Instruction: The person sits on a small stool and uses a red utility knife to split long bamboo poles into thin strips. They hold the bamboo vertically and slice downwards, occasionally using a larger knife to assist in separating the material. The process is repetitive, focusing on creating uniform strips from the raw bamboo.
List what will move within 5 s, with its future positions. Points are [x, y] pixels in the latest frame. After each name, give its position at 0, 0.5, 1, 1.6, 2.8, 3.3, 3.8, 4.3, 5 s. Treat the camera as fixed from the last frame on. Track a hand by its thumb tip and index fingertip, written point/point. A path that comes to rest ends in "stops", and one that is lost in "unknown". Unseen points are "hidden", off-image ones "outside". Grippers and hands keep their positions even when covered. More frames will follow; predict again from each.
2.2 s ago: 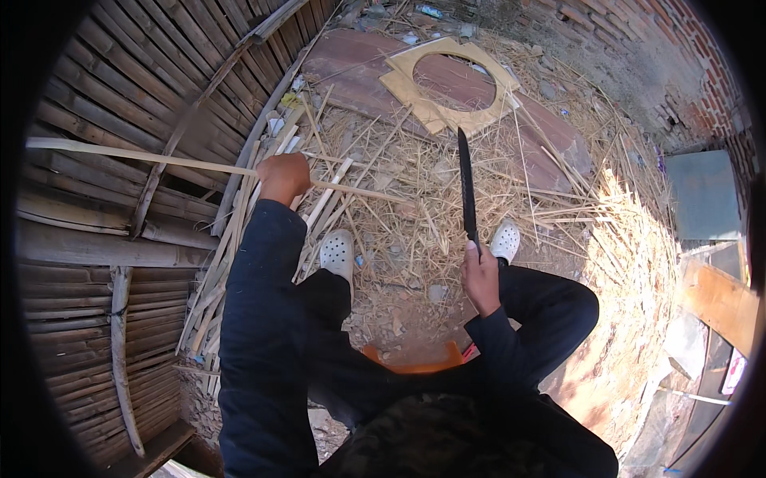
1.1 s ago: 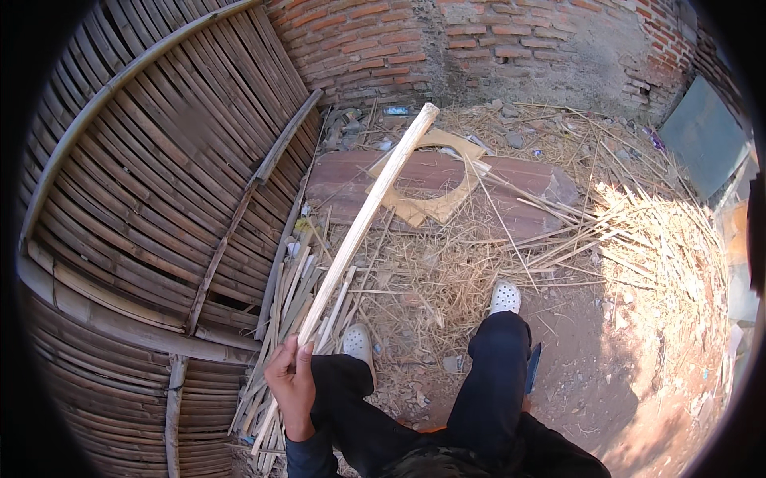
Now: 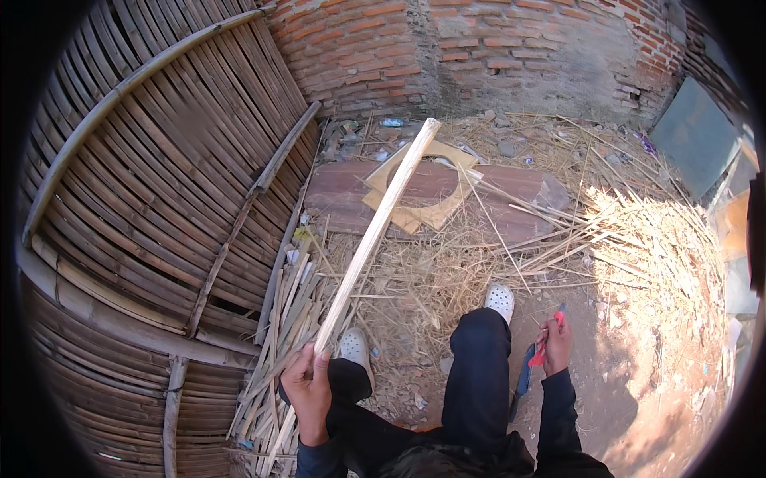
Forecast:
long pale bamboo strip: [345, 290] [372, 326] [369, 333] [381, 312] [383, 333] [390, 333] [387, 339] [359, 351] [383, 353]
red utility knife: [548, 337] [456, 215] [445, 229] [432, 224] [445, 226] [473, 207] [438, 240] [514, 223] [420, 263]
left hand: [324, 352]/[318, 344] [340, 388]/[339, 383] [357, 385]/[351, 373] [393, 290]/[402, 276] [407, 280]/[412, 272] [413, 292]/[419, 278] [405, 309]/[411, 294] [369, 330]/[379, 317] [388, 336]/[403, 322]
right hand: [552, 316]/[550, 316] [433, 204]/[440, 186] [420, 222]/[447, 221] [424, 228]/[437, 229] [437, 229]/[453, 222] [466, 208]/[480, 209] [423, 252]/[448, 240] [509, 214]/[519, 224] [401, 277]/[431, 265]

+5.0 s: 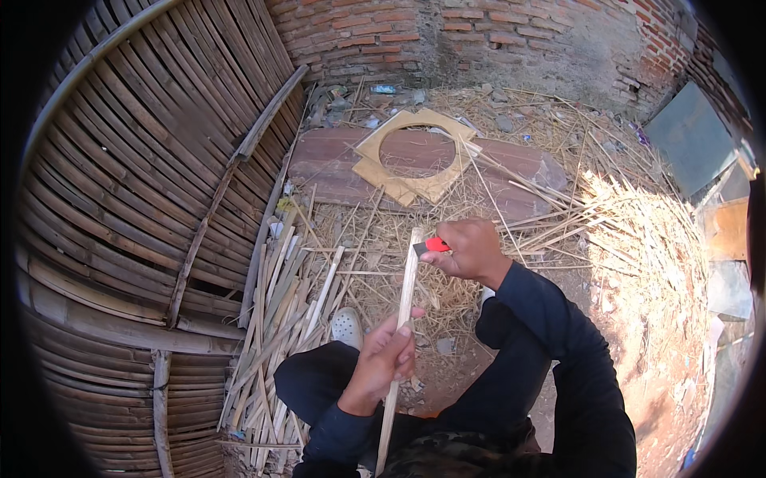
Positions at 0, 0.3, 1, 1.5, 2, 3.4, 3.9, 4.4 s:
long pale bamboo strip: [400, 347] [401, 358] [386, 361] [388, 368] [384, 360] [374, 371] [387, 370] [373, 379]
red utility knife: [445, 245] [444, 242] [423, 260] [429, 228] [414, 265] [406, 263] [415, 248] [471, 224]
left hand: [407, 327]/[420, 310] [409, 337]/[423, 333] [383, 341]/[404, 333] [400, 349]/[413, 347] [384, 339]/[403, 336] [377, 348]/[392, 347] [394, 337]/[402, 339] [377, 356]/[391, 356]
right hand: [420, 259]/[450, 246] [423, 270]/[450, 240] [403, 282]/[425, 257] [411, 243]/[437, 229] [393, 278]/[419, 262] [384, 284]/[413, 261] [400, 268]/[418, 241] [453, 221]/[468, 225]

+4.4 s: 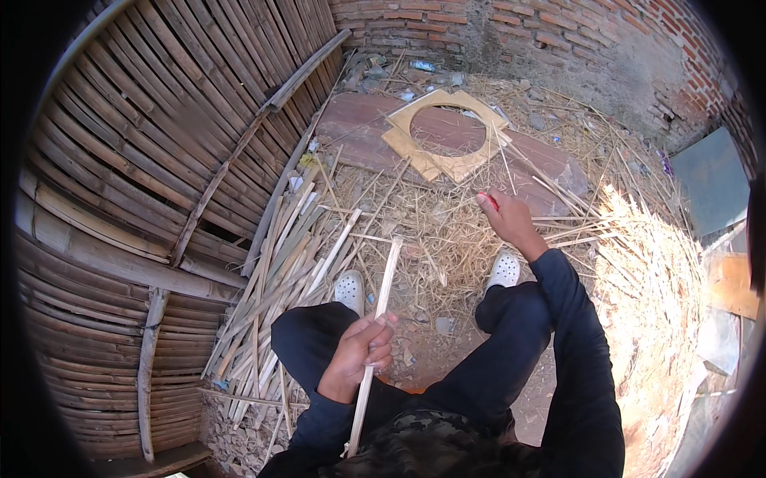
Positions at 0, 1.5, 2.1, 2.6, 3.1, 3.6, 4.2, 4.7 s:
long pale bamboo strip: [375, 341] [387, 334] [419, 367] [370, 327] [370, 331] [396, 359] [368, 324] [417, 366]
red utility knife: [494, 204] [442, 237] [508, 169] [412, 242] [410, 236] [495, 158] [407, 232] [469, 153]
left hand: [383, 317]/[396, 320] [394, 323]/[409, 324] [433, 374]/[439, 376] [377, 321]/[392, 319] [378, 327]/[391, 324] [404, 373]/[415, 373] [374, 324]/[369, 295] [422, 382]/[423, 347]
right hand: [478, 198]/[491, 206] [416, 254]/[446, 237] [478, 169]/[494, 187] [389, 259]/[422, 241] [387, 251]/[419, 234] [472, 148]/[487, 170] [380, 251]/[416, 232] [445, 140]/[466, 162]

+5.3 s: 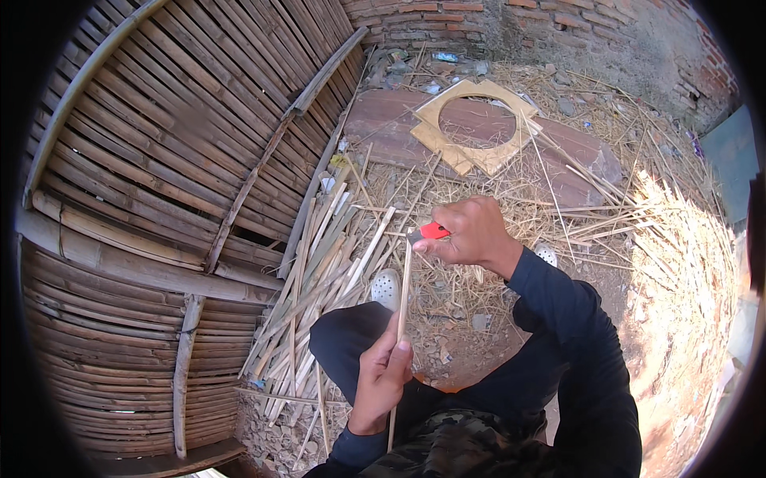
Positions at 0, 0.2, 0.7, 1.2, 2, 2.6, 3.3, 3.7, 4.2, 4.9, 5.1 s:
long pale bamboo strip: [401, 339] [400, 341] [397, 341] [422, 358] [396, 343] [391, 346] [397, 349] [399, 348] [398, 349] [407, 345] [396, 344]
red utility knife: [440, 228] [436, 235] [434, 258] [479, 167] [441, 232] [451, 243] [441, 238] [445, 260] [444, 238] [446, 249] [450, 249]
left hand: [409, 341]/[401, 309] [413, 347]/[404, 315] [396, 337]/[413, 313] [418, 365]/[442, 345] [392, 345]/[411, 329] [386, 344]/[410, 331] [388, 345]/[415, 342] [389, 351]/[419, 346] [394, 347]/[418, 344] [404, 355]/[428, 347] [394, 349]/[415, 334]
right hand: [413, 255]/[445, 235] [412, 247]/[445, 229] [409, 279]/[444, 256] [453, 160]/[483, 174] [412, 262]/[447, 243] [423, 258]/[459, 246] [413, 261]/[451, 240] [419, 276]/[455, 254] [416, 262]/[453, 243] [415, 254]/[447, 248] [419, 273]/[457, 255]

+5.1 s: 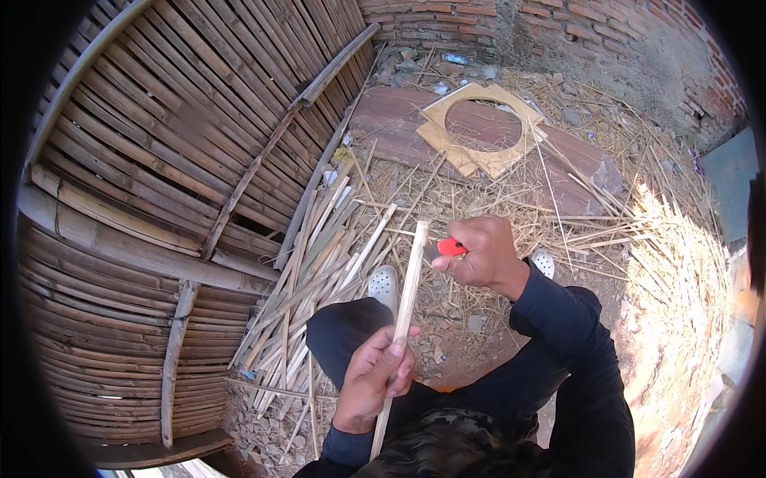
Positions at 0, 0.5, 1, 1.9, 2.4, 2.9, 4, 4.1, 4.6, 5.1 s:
long pale bamboo strip: [399, 338] [400, 337] [405, 338] [411, 328] [468, 293] [433, 250] [410, 243] [407, 247] [436, 266] [425, 287]
red utility knife: [456, 246] [439, 259] [451, 254] [459, 226] [532, 145] hidden [438, 234] [436, 234] [474, 195] [467, 191]
left hand: [397, 343]/[417, 330] [401, 344]/[418, 324] [403, 347]/[417, 326] [406, 321]/[425, 303] [428, 379]/[444, 376] [427, 279]/[443, 291] [417, 279]/[414, 280] [419, 278]/[414, 279] [439, 327]/[429, 325] [429, 375]/[414, 371]
right hand: [425, 268]/[462, 252] [414, 277]/[454, 251] [422, 267]/[457, 250] [436, 219]/[447, 233] [516, 115]/[523, 136] [490, 166]/[497, 191] [414, 257]/[445, 235] [414, 255]/[444, 233] [450, 217]/[480, 202] [443, 219]/[471, 199]

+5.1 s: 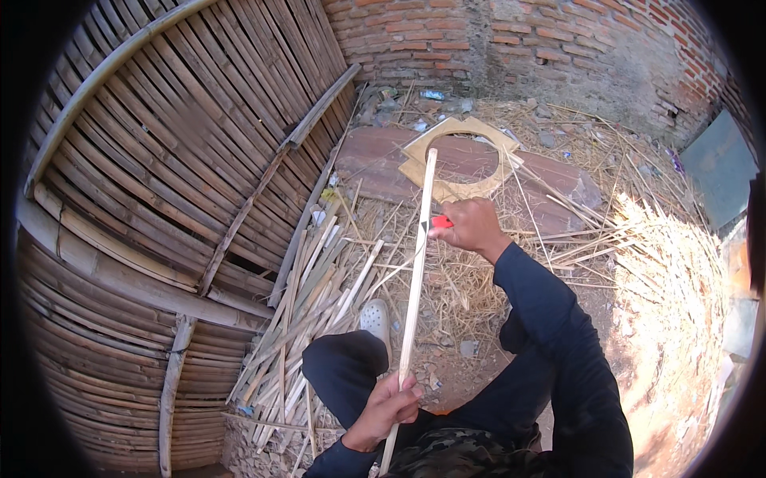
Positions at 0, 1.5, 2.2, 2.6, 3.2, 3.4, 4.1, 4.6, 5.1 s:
long pale bamboo strip: [413, 311] [410, 285] [410, 291] [427, 301] [401, 322] [401, 300] [403, 300] [433, 315] [395, 318]
red utility knife: [446, 221] [432, 308] [434, 283] [461, 229] [485, 213] [430, 298] [424, 317] [475, 204] [481, 220]
left hand: [422, 391]/[409, 389] [399, 333]/[416, 342] [401, 335]/[414, 348] [416, 358]/[425, 372] [396, 370]/[410, 375] [397, 337]/[412, 342] [404, 345]/[415, 348] [419, 395]/[428, 398] [395, 375]/[406, 373]
right hand: [426, 248]/[451, 228] [418, 331]/[446, 301] [417, 308]/[446, 281] [441, 240]/[469, 232] [465, 213]/[488, 223] [415, 315]/[440, 292] [408, 328]/[438, 302] [455, 204]/[481, 206] [458, 222]/[481, 228]

